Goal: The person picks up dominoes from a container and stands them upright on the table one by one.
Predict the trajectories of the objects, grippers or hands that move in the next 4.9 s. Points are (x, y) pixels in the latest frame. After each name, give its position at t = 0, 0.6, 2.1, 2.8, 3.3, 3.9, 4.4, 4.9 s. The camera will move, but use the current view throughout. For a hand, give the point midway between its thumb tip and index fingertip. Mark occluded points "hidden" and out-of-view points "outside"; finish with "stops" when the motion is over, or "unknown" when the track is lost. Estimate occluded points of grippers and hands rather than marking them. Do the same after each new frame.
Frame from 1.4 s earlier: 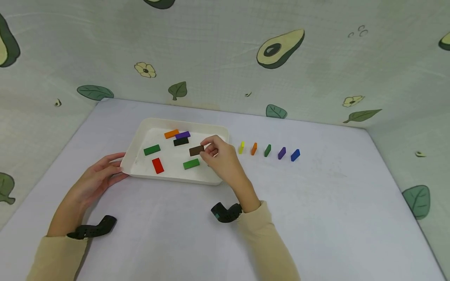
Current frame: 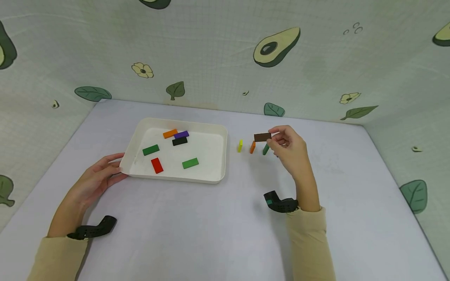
brown domino: (263, 137) (293, 136) (311, 153) (308, 156) stops
right hand: (272, 136) (304, 134) (323, 151) (319, 152) (317, 151) stops

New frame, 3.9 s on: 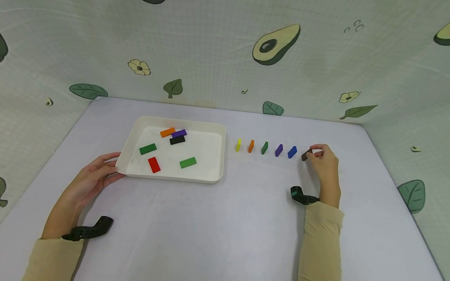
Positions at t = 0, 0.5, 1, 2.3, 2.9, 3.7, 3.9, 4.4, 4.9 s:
right hand: (316, 150) (315, 150) (314, 150) (296, 137) (269, 139) (229, 152) (220, 155) (204, 160) (194, 159)

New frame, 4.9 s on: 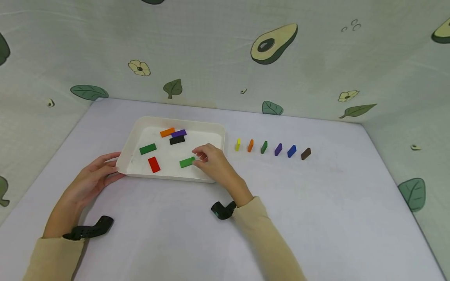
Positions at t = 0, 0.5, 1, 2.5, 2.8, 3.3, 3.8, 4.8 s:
light green domino: (188, 162) (188, 162) (188, 163) (187, 162) (187, 162) (190, 160) (203, 153) (237, 148)
right hand: (193, 159) (191, 161) (193, 163) (192, 163) (191, 162) (192, 160) (204, 152) (241, 147)

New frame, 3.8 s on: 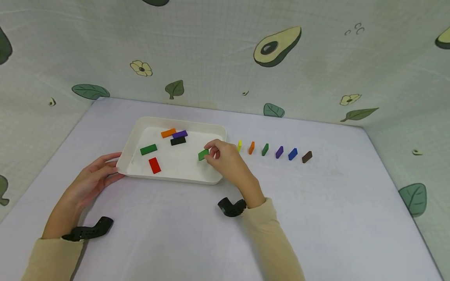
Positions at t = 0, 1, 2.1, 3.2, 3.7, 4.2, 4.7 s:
light green domino: (204, 155) (239, 150) (240, 161) stops
right hand: (205, 154) (243, 150) (242, 158) (240, 159) (240, 160) (240, 159) (240, 152)

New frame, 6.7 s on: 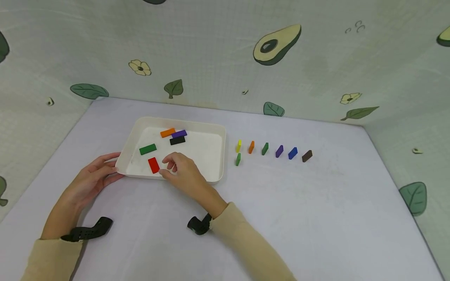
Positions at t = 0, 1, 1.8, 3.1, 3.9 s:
red domino: (154, 165) (154, 165) (156, 164) (154, 163) (165, 164)

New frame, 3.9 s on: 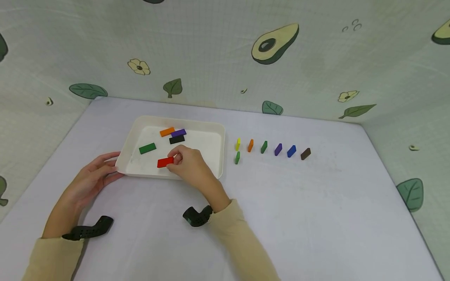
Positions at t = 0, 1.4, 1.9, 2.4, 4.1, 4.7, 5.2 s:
red domino: (165, 162) (212, 151) (235, 144) (249, 144) (252, 158) stops
right hand: (167, 163) (216, 151) (239, 144) (254, 143) (255, 157) stops

